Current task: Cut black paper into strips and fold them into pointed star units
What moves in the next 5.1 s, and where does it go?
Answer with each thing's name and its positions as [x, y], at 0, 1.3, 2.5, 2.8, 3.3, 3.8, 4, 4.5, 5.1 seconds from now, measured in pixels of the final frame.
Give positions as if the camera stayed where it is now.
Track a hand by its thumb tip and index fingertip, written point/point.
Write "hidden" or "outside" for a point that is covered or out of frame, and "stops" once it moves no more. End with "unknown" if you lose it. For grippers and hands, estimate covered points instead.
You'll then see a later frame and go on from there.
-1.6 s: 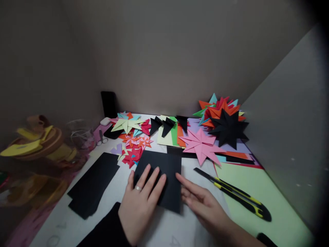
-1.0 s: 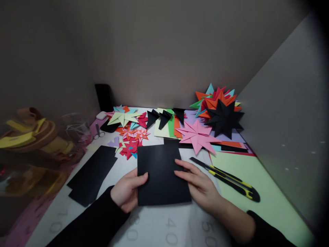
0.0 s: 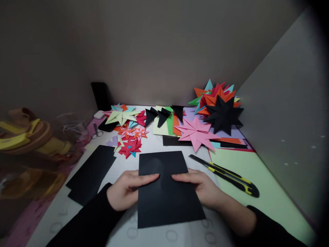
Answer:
black square paper sheet: [167, 187] [167, 180] [166, 167] [165, 168] [166, 167] [166, 169] [166, 168] [167, 167] [167, 170]
left hand: [151, 189]/[161, 176] [156, 192]/[162, 182] [153, 175]/[154, 178] [153, 173]/[153, 176] [154, 172]/[154, 172] [154, 173]/[154, 175] [154, 174]/[154, 175] [149, 170]/[151, 171] [148, 170]/[140, 175]
right hand: [179, 193]/[172, 177] [182, 191]/[173, 178] [185, 169]/[194, 178] [186, 167]/[192, 173] [185, 168]/[193, 174] [186, 167]/[195, 174] [186, 166]/[195, 173] [187, 166]/[194, 167] [186, 169]/[195, 170]

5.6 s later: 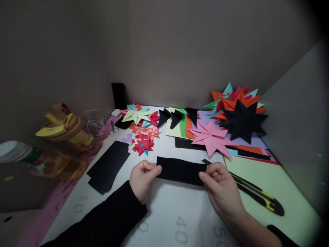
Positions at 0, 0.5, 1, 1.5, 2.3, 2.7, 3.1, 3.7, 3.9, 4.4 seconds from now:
black square paper sheet: [180, 171] [181, 171] [178, 171] [172, 183] [168, 186] [171, 197] [167, 184] stops
left hand: [161, 167]/[152, 172] [160, 167]/[152, 172] [160, 166]/[150, 169] [154, 184]/[148, 179] [148, 186]/[143, 184] [148, 191]/[142, 189] [153, 187]/[146, 182] [152, 185]/[140, 180] stops
right hand: [200, 172]/[209, 174] [200, 172]/[209, 174] [198, 172]/[206, 173] [194, 179]/[205, 180] [191, 182]/[200, 187] [201, 202]/[213, 220] [187, 181]/[191, 182] [186, 181]/[174, 180] stops

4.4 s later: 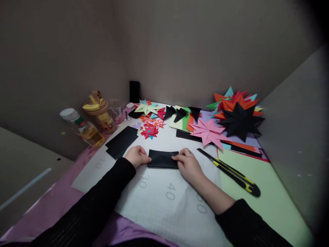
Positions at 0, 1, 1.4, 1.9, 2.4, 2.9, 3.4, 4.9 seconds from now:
black square paper sheet: [163, 159] [165, 160] [167, 158] [167, 158] [170, 150] [169, 156] [171, 156] [173, 161]
left hand: [152, 160]/[144, 154] [154, 158]/[158, 157] [155, 161]/[167, 158] [164, 170]/[167, 158] [163, 154]/[165, 154] [172, 153]/[173, 158] [172, 155]/[174, 159] [174, 158]/[173, 161]
right hand: [180, 161]/[171, 159] [180, 160]/[171, 159] [183, 157]/[174, 154] [174, 167]/[169, 160] [177, 156]/[181, 144] [179, 148]/[183, 157] [179, 150]/[184, 158] [185, 149]/[188, 156]

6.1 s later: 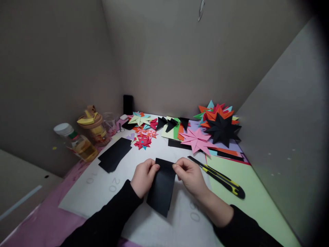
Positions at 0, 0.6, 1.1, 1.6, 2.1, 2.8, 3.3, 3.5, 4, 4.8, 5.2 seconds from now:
black square paper sheet: [162, 186] [166, 178] [165, 179] [168, 170] [170, 172] [169, 163] [170, 159] [167, 160] [161, 159] [159, 162] [159, 162]
left hand: [160, 165]/[155, 172] [160, 169]/[156, 179] [161, 180]/[152, 190] unknown
right hand: [174, 165]/[178, 172] [178, 160]/[181, 166] [177, 160]/[179, 166] [181, 155]/[183, 159] [181, 157]/[183, 162] [177, 163]/[177, 160] [174, 161]/[173, 158] [172, 161]/[173, 163] [177, 171]/[163, 163] [171, 175]/[164, 175] [167, 165]/[168, 169]

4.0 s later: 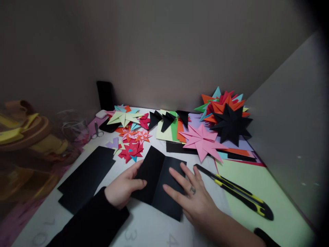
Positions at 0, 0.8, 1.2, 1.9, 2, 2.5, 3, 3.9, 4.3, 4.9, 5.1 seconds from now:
left hand: [149, 183]/[152, 158] [144, 220]/[156, 211] [146, 232]/[159, 219] [146, 226]/[161, 207] [147, 228]/[161, 209] [149, 230]/[161, 214] [154, 228]/[159, 211] [150, 224]/[162, 208] [151, 225]/[161, 209] [153, 224]/[161, 210] [154, 224]/[162, 210]
right hand: [184, 196]/[164, 189] [178, 207]/[168, 210] [169, 187]/[172, 194] [165, 184]/[167, 188] [165, 184]/[166, 187] [164, 183]/[165, 185] stops

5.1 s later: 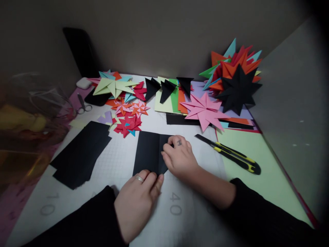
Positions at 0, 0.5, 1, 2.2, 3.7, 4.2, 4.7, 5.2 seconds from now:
left hand: [157, 187]/[163, 175] [157, 186]/[163, 175] [158, 186]/[162, 176] [161, 186]/[164, 176] [152, 162]/[148, 168] [158, 160]/[153, 162] stops
right hand: [164, 152]/[164, 153] [165, 152]/[165, 152] [165, 152]/[165, 152] [182, 165]/[178, 155] [173, 191]/[164, 184] [176, 189]/[166, 183] [174, 191]/[161, 181] [173, 195]/[161, 186]

